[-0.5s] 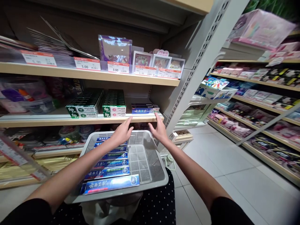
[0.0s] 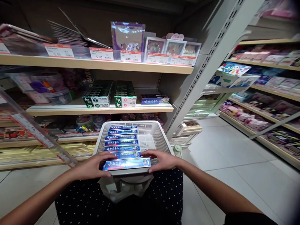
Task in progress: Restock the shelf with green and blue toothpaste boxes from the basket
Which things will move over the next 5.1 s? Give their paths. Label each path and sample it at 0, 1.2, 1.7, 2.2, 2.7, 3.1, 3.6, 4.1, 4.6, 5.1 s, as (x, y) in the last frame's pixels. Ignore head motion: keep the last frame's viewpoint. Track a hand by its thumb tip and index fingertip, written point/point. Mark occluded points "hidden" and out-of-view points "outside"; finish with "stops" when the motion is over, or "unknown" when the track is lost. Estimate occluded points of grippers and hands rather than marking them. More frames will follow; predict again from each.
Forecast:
blue toothpaste box: (127, 164) (128, 128) (128, 128) (131, 127) (158, 104) (157, 104) (156, 102) stops
left hand: (110, 172)/(117, 156) (116, 127)/(115, 127) (117, 127)/(115, 126) (122, 127)/(118, 125) (147, 106)/(145, 101) (148, 105)/(146, 100) (146, 102)/(144, 99) (146, 103)/(144, 98) (139, 115)/(141, 110) (112, 128)/(111, 126)
right hand: (150, 171)/(141, 154) (140, 125)/(140, 125) (140, 125)/(141, 125) (141, 126)/(144, 123) (165, 106)/(172, 100) (165, 105)/(171, 98) (163, 102)/(169, 97) (163, 102)/(171, 95) (160, 111)/(166, 103) (139, 125)/(140, 121)

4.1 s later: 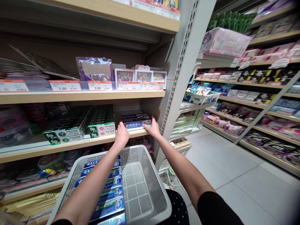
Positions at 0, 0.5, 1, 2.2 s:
left hand: (126, 128)/(123, 123) (116, 147)/(118, 139) (85, 166)/(85, 162) (90, 162)/(89, 157)
right hand: (144, 124)/(151, 116) (141, 136)/(146, 127) (120, 155)/(122, 150) (121, 156)/(123, 153)

